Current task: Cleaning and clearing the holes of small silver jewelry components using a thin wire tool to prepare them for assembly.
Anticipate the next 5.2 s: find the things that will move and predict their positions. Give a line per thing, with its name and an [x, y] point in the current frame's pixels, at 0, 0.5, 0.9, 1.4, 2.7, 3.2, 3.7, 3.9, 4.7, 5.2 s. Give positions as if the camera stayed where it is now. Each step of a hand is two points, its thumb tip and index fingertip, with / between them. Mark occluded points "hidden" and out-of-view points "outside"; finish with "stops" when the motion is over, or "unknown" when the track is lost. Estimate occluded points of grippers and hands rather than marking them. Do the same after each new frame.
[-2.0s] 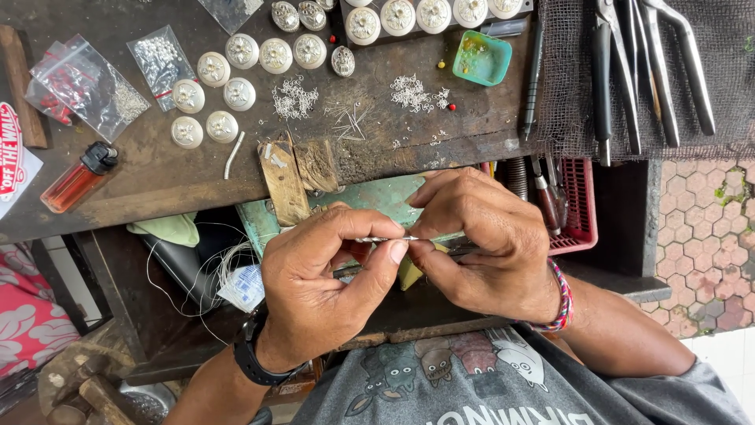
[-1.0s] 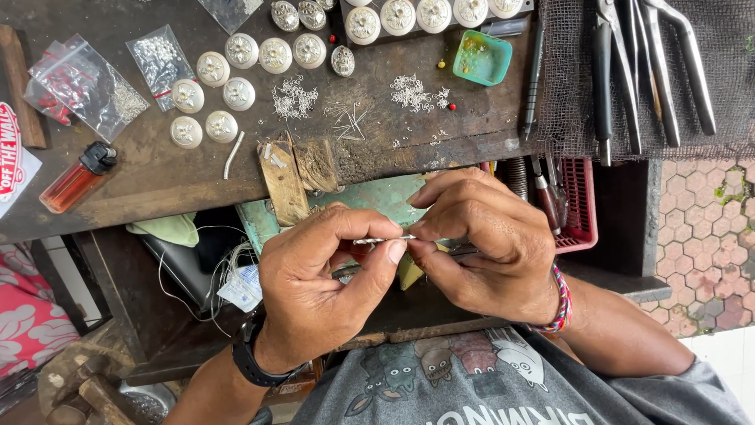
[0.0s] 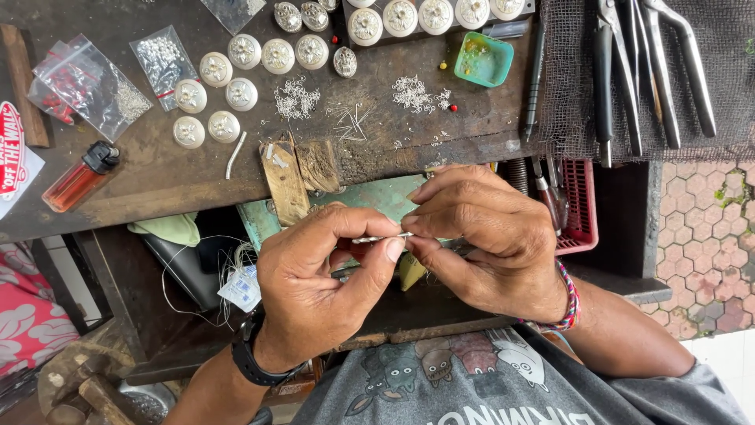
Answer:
right hand: [407, 237]/[414, 238] [421, 238]/[399, 234] [412, 238]/[410, 240] [408, 234]/[432, 244] [407, 239]/[420, 235] [413, 239]/[407, 241] [407, 235]/[428, 243] [415, 251]/[400, 225] [407, 235]/[434, 244] [415, 241]/[404, 244]

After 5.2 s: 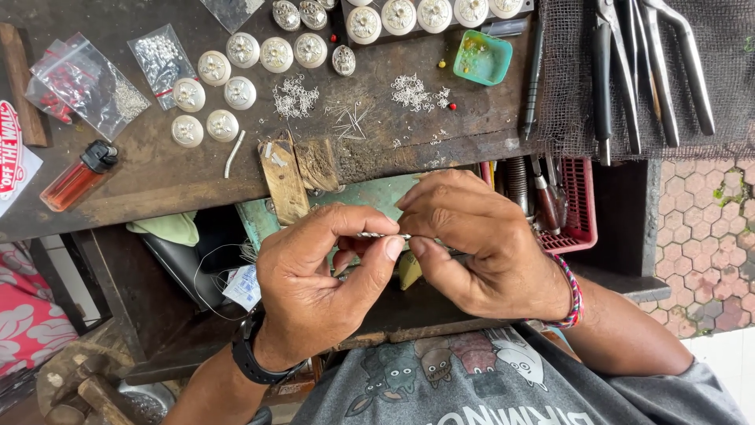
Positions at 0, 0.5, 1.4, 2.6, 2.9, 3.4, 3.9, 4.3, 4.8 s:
right hand: [415, 239]/[404, 242] [407, 235]/[418, 237] [418, 235]/[407, 236] [417, 233]/[411, 235] [406, 231]/[427, 240] [423, 231]/[405, 231] [411, 235]/[424, 237] [411, 248]/[414, 228] [418, 236]/[411, 238]

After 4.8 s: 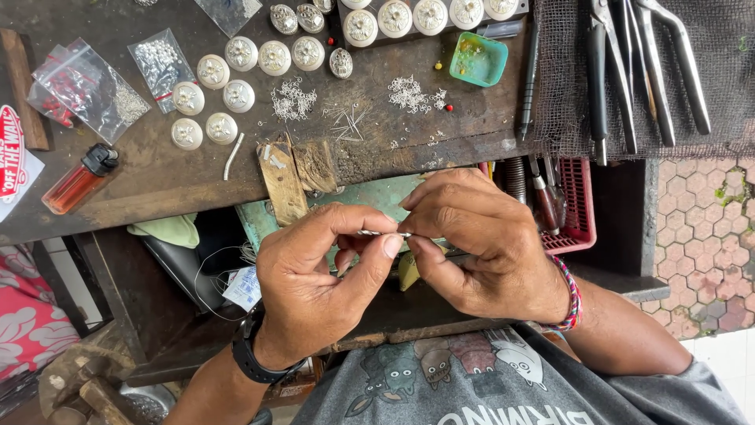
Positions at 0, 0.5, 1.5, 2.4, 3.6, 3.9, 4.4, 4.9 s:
right hand: [413, 236]/[407, 238] [405, 233]/[430, 242] [404, 235]/[425, 240] [413, 234]/[407, 235] [413, 235]/[406, 237] [405, 234]/[411, 237] [419, 241]/[396, 224] [407, 235]/[410, 235]

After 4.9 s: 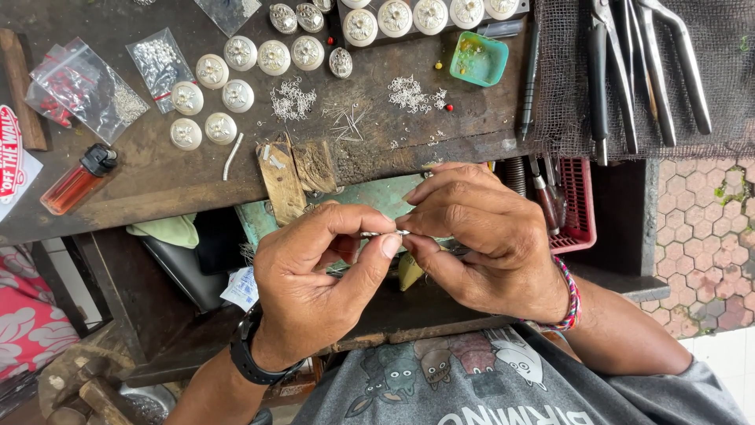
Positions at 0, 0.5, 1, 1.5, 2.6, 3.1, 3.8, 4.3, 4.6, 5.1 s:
thin metal wire tool with silver coil: [383, 233] [391, 231] [388, 246] [394, 258] [405, 218] [395, 218] [390, 215] [399, 226] stops
left hand: [389, 235]/[386, 231] [388, 235]/[385, 228] [384, 253]/[381, 246] [392, 256]/[388, 251] [398, 225]/[392, 214] [383, 223]/[383, 214] [371, 220]/[365, 214] [392, 232]/[393, 222] stops
right hand: [406, 237]/[409, 236] [414, 249]/[411, 223] [404, 263]/[404, 233] [399, 280]/[401, 248] [417, 228]/[416, 219] [420, 230]/[424, 217] [429, 221]/[432, 211] [418, 235]/[424, 226] [424, 232]/[431, 229] [419, 233]/[425, 229]

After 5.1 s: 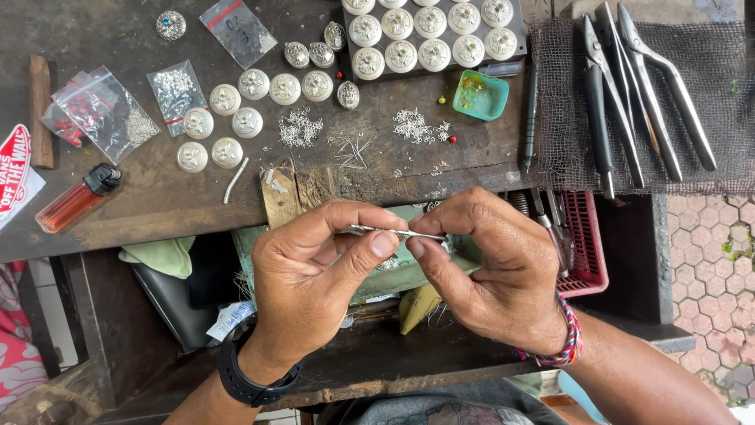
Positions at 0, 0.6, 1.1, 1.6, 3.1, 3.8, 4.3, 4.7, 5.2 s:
left hand: [391, 238]/[391, 225] [384, 233]/[385, 223] [384, 235]/[377, 234] [381, 233]/[374, 229] [394, 239]/[387, 231] [398, 246]/[392, 236] [398, 245]/[394, 241] [405, 249]/[402, 239] [392, 244]/[392, 240]
right hand: [418, 238]/[424, 234] [418, 238]/[424, 234] [421, 238]/[426, 235] [422, 237]/[428, 233] [423, 241]/[405, 235] [413, 245]/[400, 246] [404, 248]/[405, 245] [401, 251]/[423, 257] [415, 252]/[398, 243]

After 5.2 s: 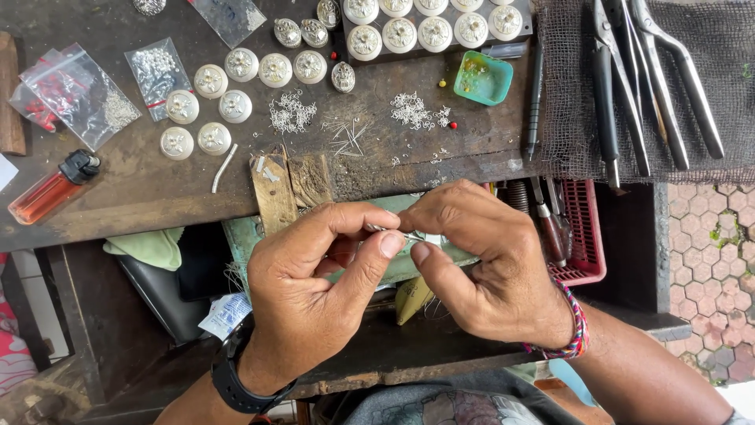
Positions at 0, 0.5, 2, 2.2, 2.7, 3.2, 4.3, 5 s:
right hand: [415, 242]/[396, 232] [405, 236]/[405, 236] [402, 238]/[416, 246] [402, 238]/[427, 249] [412, 241]/[409, 250] [401, 243]/[412, 244] [399, 243]/[407, 243] [411, 245]/[413, 243]

